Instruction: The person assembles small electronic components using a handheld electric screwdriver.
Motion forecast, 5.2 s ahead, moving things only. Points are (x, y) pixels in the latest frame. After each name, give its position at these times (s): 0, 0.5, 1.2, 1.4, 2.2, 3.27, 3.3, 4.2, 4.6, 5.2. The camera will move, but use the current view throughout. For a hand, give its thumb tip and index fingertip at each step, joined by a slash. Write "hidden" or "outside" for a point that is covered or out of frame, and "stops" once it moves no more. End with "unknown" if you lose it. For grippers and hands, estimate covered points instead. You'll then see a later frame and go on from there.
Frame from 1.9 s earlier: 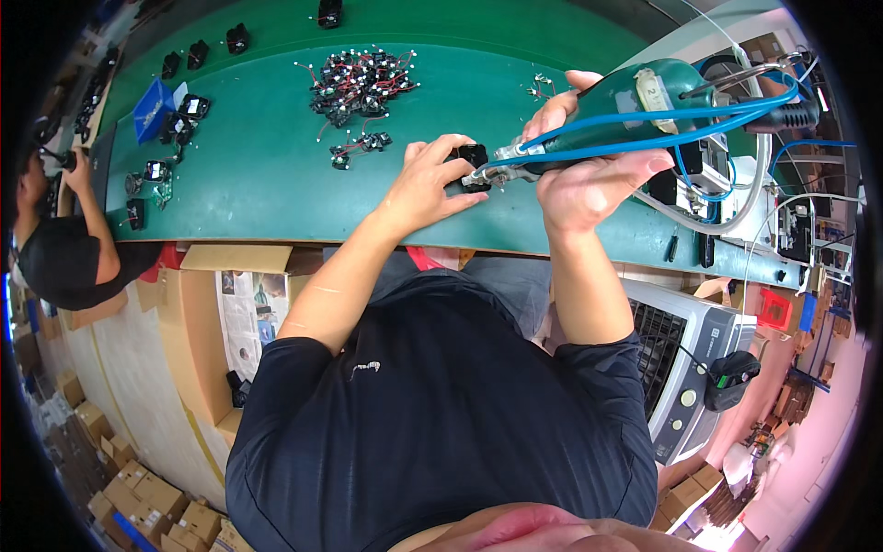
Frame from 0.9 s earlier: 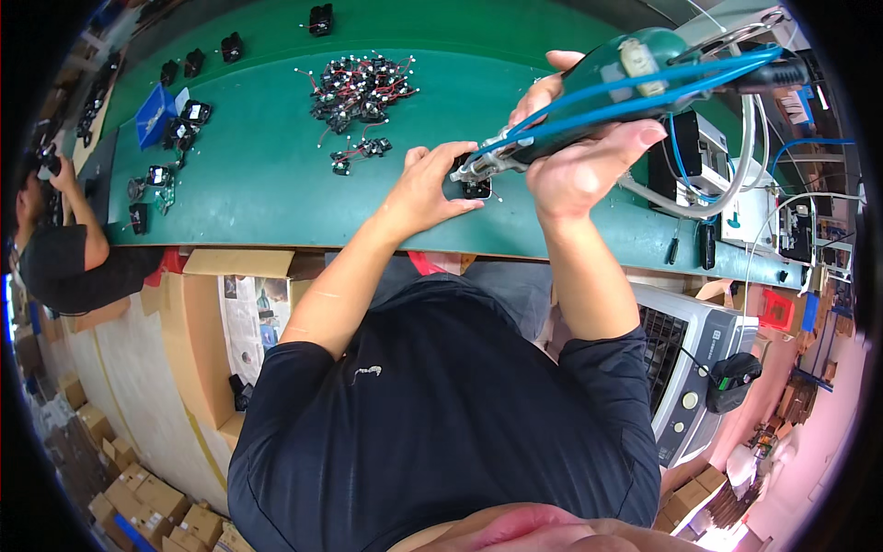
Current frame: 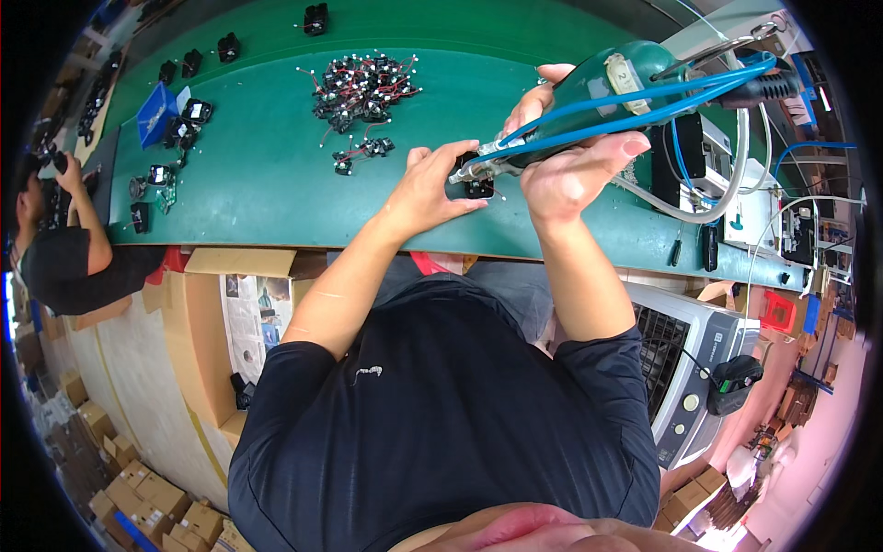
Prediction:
green electric screwdriver: (600, 99) (719, 89) (704, 59) stops
black plastic housing: (476, 177) (472, 169) (310, 22) (270, 28) stops
black plastic housing: hidden hidden hidden hidden hidden hidden hidden (597, 70) (597, 70) (524, 45)
small circuit board with wires: hidden hidden hidden hidden (378, 83) (479, 206) (480, 205) (492, 213) (484, 219) (465, 217)
left hand: (479, 207)/(475, 142) (475, 197)/(476, 129) (323, 32)/outside (227, 210)/(216, 197) (335, 387)/(313, 391) (291, 389)/(272, 399) (289, 389)/(268, 400) (486, 143)/(507, 119) (542, 56)/(551, 25) (554, 10)/outside
right hand: (663, 163)/(542, 67) (795, 158)/(679, 18) (453, 192)/(454, 169) (364, 188)/(343, 182) (381, 91)/(383, 64) (495, 211)/(472, 178) (498, 210)/(474, 177) (484, 217)/(486, 205) (476, 221)/(479, 209) (457, 225)/(461, 214)

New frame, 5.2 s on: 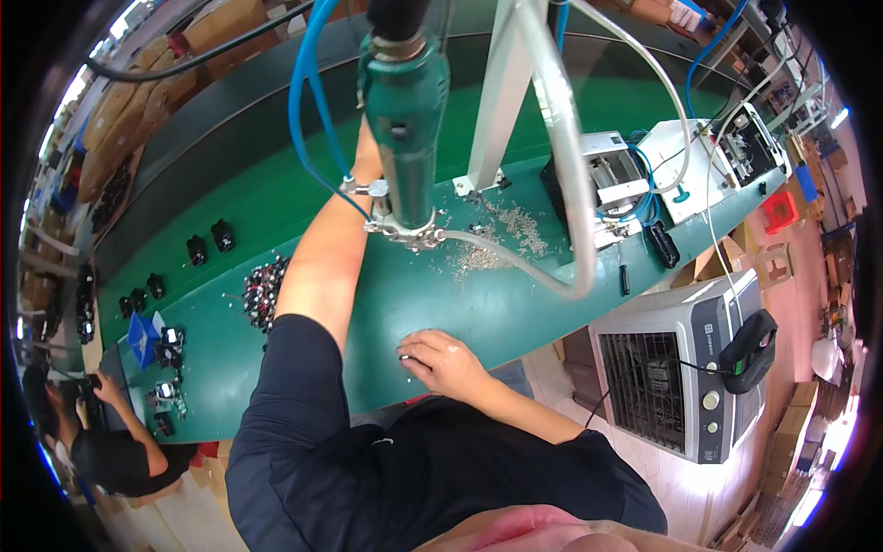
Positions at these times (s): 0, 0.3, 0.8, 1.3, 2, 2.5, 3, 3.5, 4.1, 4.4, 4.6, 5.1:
green electric screwdriver: (406, 131) (406, 131) (406, 131) (406, 131) (406, 131) (518, 150) (507, 170) (502, 176) (537, 136) (487, 167) (480, 180) (467, 193)
black plastic housing: (351, 218) (300, 247) (342, 374) (365, 367) (364, 355) (367, 353) (365, 353) (364, 354) (363, 359) stops
small circuit board with wires: (407, 360) (417, 350) (385, 356) (392, 350) (389, 338) (390, 339) hidden hidden hidden hidden hidden hidden
left hand: (394, 124)/(373, 107) (318, 238)/(304, 211) (388, 356)/(354, 310) (399, 357)/(374, 315) (402, 353)/(379, 328) (404, 352)/(388, 337) (405, 353)/(388, 334) (406, 354)/(389, 336) (404, 353)/(378, 321) (404, 353)/(365, 306) stops
right hand: (404, 370)/(402, 361) (415, 355)/(414, 347) (391, 353)/(387, 344) (397, 353)/(391, 341) (464, 258)/(524, 190) (492, 294)/(386, 202) (499, 314)/(374, 239) (491, 318)/(373, 244) (550, 315)/(356, 229) (469, 321)/(349, 240) (467, 316)/(355, 246) (441, 329)/(342, 267)

